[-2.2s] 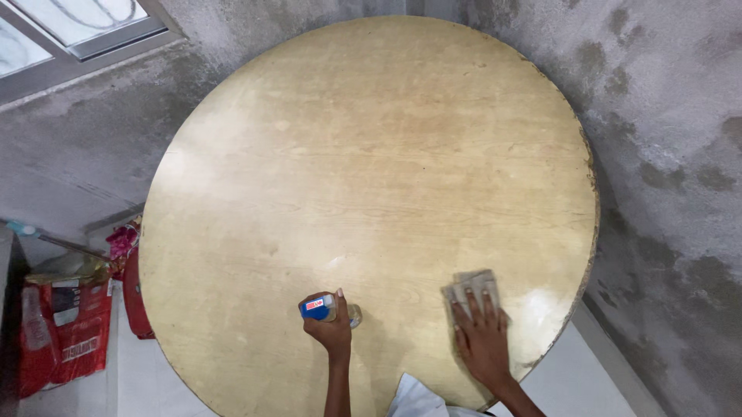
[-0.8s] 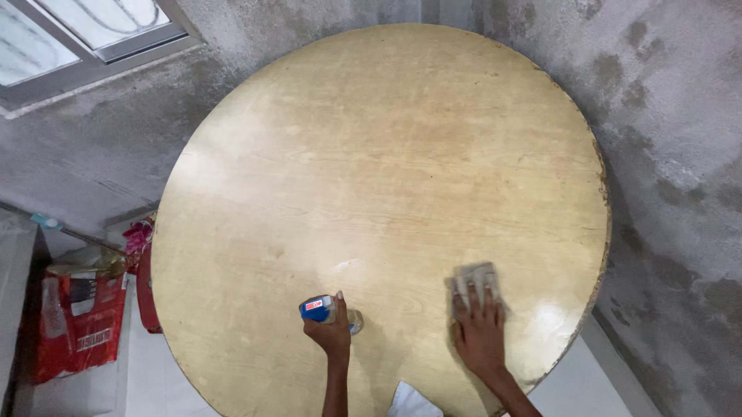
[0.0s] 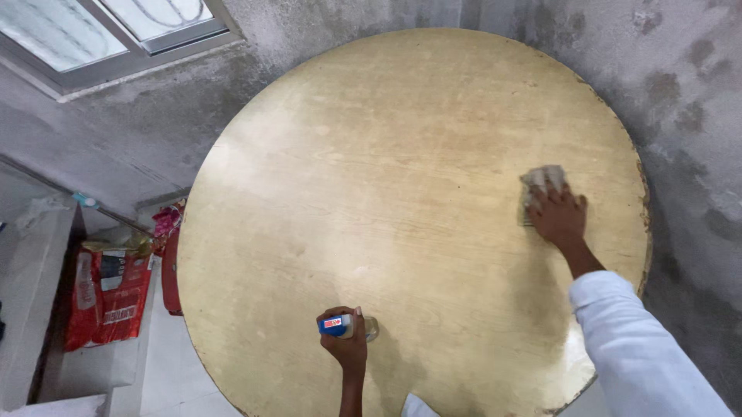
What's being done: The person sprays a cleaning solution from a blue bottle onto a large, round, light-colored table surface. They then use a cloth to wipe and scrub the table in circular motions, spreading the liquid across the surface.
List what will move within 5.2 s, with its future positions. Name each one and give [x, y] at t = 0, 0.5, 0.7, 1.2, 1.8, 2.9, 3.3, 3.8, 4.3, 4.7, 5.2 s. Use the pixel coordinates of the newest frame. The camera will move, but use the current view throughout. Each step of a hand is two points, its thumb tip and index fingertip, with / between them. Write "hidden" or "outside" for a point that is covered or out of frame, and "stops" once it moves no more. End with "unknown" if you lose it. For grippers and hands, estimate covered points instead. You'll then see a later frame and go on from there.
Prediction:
clear spray bottle with blue nozzle: [345, 326] [345, 321] [345, 321] [341, 320] [342, 327] [352, 318] [357, 325] [373, 301] [428, 231] [419, 243] [417, 243]
grey-beige cleaning cloth: [544, 192] [555, 324] [453, 318] [400, 250] [335, 271] [458, 338] [420, 249] [587, 161] [543, 280] [453, 217] [535, 151]
left hand: [358, 308]/[344, 311] [357, 304]/[343, 309] [359, 305]/[347, 311] [363, 310]/[346, 313] [363, 320]/[345, 315] [366, 304]/[354, 308] [361, 303]/[357, 311] [374, 279]/[369, 288] [440, 217]/[429, 227] [432, 226]/[421, 237] [430, 227]/[419, 239]
right hand: [527, 209]/[535, 186] [521, 342]/[538, 315] [438, 352]/[437, 319] [393, 270]/[390, 247] [338, 289]/[326, 284] [462, 382]/[447, 350] [428, 272]/[413, 258] [578, 180]/[572, 160] [550, 307]/[529, 290] [448, 239]/[435, 227] [522, 166]/[516, 148]

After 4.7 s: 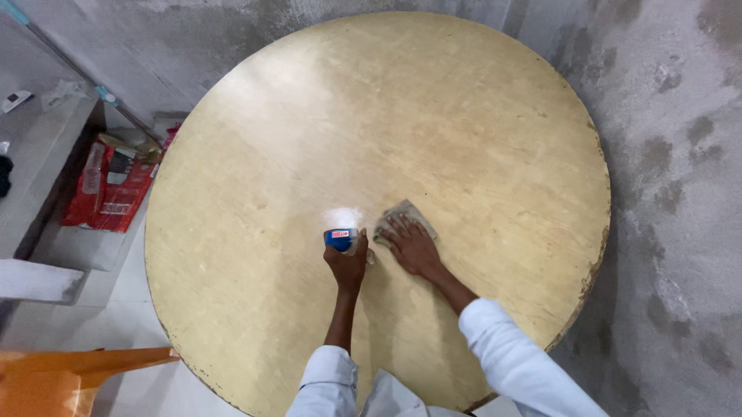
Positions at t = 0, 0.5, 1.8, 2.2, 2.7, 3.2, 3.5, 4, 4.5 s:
grey-beige cleaning cloth: [402, 225] [510, 187] [421, 172] [562, 202] [432, 252] [388, 174] [475, 151] [593, 203] [519, 287]
right hand: [388, 244]/[383, 228] [492, 197]/[495, 177] [412, 190]/[407, 173] [539, 208]/[545, 188] [421, 271]/[413, 251] [384, 191]/[383, 169] [462, 161]/[471, 141] [571, 200]/[596, 184] [494, 297]/[511, 272]

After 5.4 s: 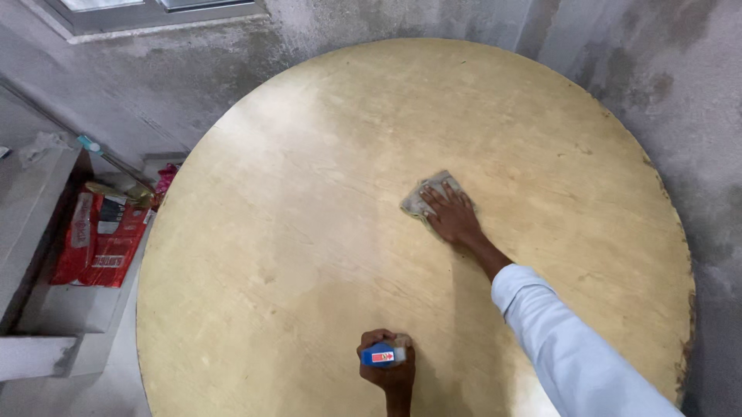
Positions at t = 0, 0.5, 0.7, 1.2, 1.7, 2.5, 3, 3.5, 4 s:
clear spray bottle with blue nozzle: [384, 353] [378, 364] [376, 362] [380, 362] [383, 339] [396, 354] [344, 399] outside outside
grey-beige cleaning cloth: [432, 197] [473, 159] [528, 157] [660, 229] [678, 330] outside outside outside outside
left hand: [407, 336]/[381, 336] [399, 349]/[371, 343] [395, 346]/[371, 342] [403, 337]/[385, 341] [402, 322]/[380, 329] [424, 356]/[400, 345] [369, 405]/[348, 387] outside/[284, 396] [306, 415]/[298, 414]
right hand: [425, 216]/[422, 192] [462, 174]/[466, 151] [514, 171]/[523, 148] [639, 232]/[662, 209] [650, 331]/[685, 309] outside/[635, 416] outside outside outside

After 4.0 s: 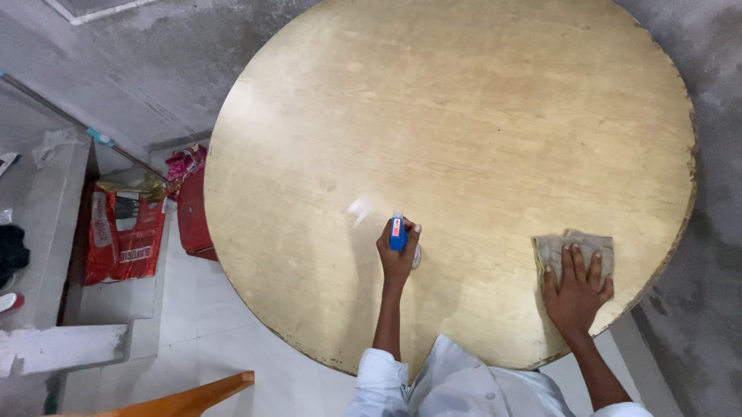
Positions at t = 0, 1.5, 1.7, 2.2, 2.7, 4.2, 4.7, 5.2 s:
clear spray bottle with blue nozzle: [401, 239] [397, 245] [366, 251] [289, 292] [318, 275] [330, 261] [354, 249] [359, 242]
grey-beige cleaning cloth: [574, 261] [566, 223] [550, 216] [356, 336] [463, 198] [438, 206] [552, 205] [446, 270]
left hand: [418, 225]/[410, 229] [410, 233]/[403, 235] [374, 234]/[370, 235] [285, 271]/[284, 272] [315, 255]/[313, 257] [332, 240]/[329, 243] [364, 233]/[360, 234] [367, 226]/[363, 227]
right hand: [550, 272]/[568, 249] [547, 222]/[564, 205] [525, 224]/[542, 204] [363, 350]/[340, 337] [458, 209]/[458, 185] [437, 222]/[431, 198] [533, 214]/[548, 191] [442, 293]/[438, 266]

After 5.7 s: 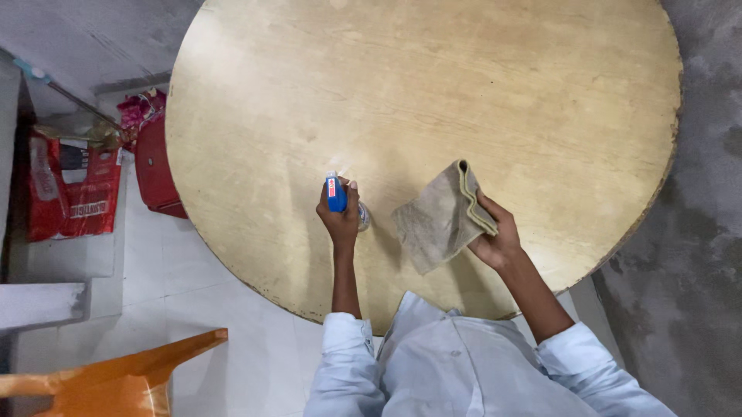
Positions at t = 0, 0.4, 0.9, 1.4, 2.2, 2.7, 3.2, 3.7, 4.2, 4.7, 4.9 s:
grey-beige cleaning cloth: [444, 217] [434, 222] [436, 220] [449, 217] [436, 211] [448, 207] [472, 189] [439, 208] [486, 178] [540, 171] [517, 181]
right hand: [481, 195]/[463, 191] [480, 212]/[481, 192] [464, 213]/[465, 192] [418, 243]/[413, 215] [400, 244]/[402, 212] [429, 216]/[428, 186] [446, 199]/[460, 170] [411, 223]/[408, 199] [472, 178]/[471, 153] [511, 169]/[528, 145] [483, 182]/[501, 155]

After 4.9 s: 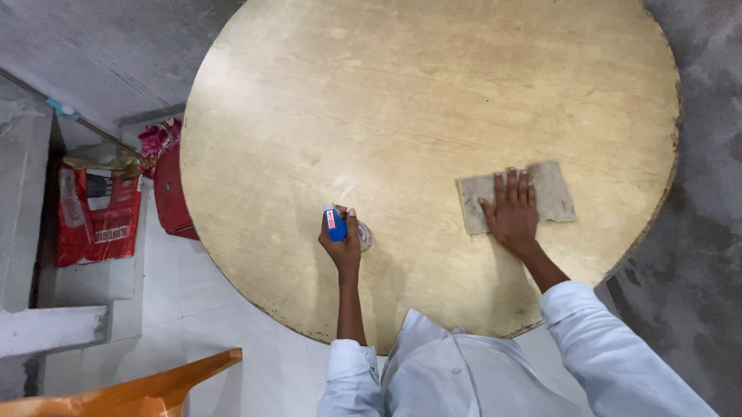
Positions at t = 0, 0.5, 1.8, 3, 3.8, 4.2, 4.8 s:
grey-beige cleaning cloth: [516, 198] [451, 220] [520, 180] [412, 238] [585, 182] [565, 191] [428, 248]
right hand: [482, 200]/[499, 173] [416, 234]/[426, 202] [481, 174]/[498, 152] [400, 264]/[384, 245] [564, 169]/[569, 149] [528, 182]/[543, 159] [404, 272]/[395, 245]

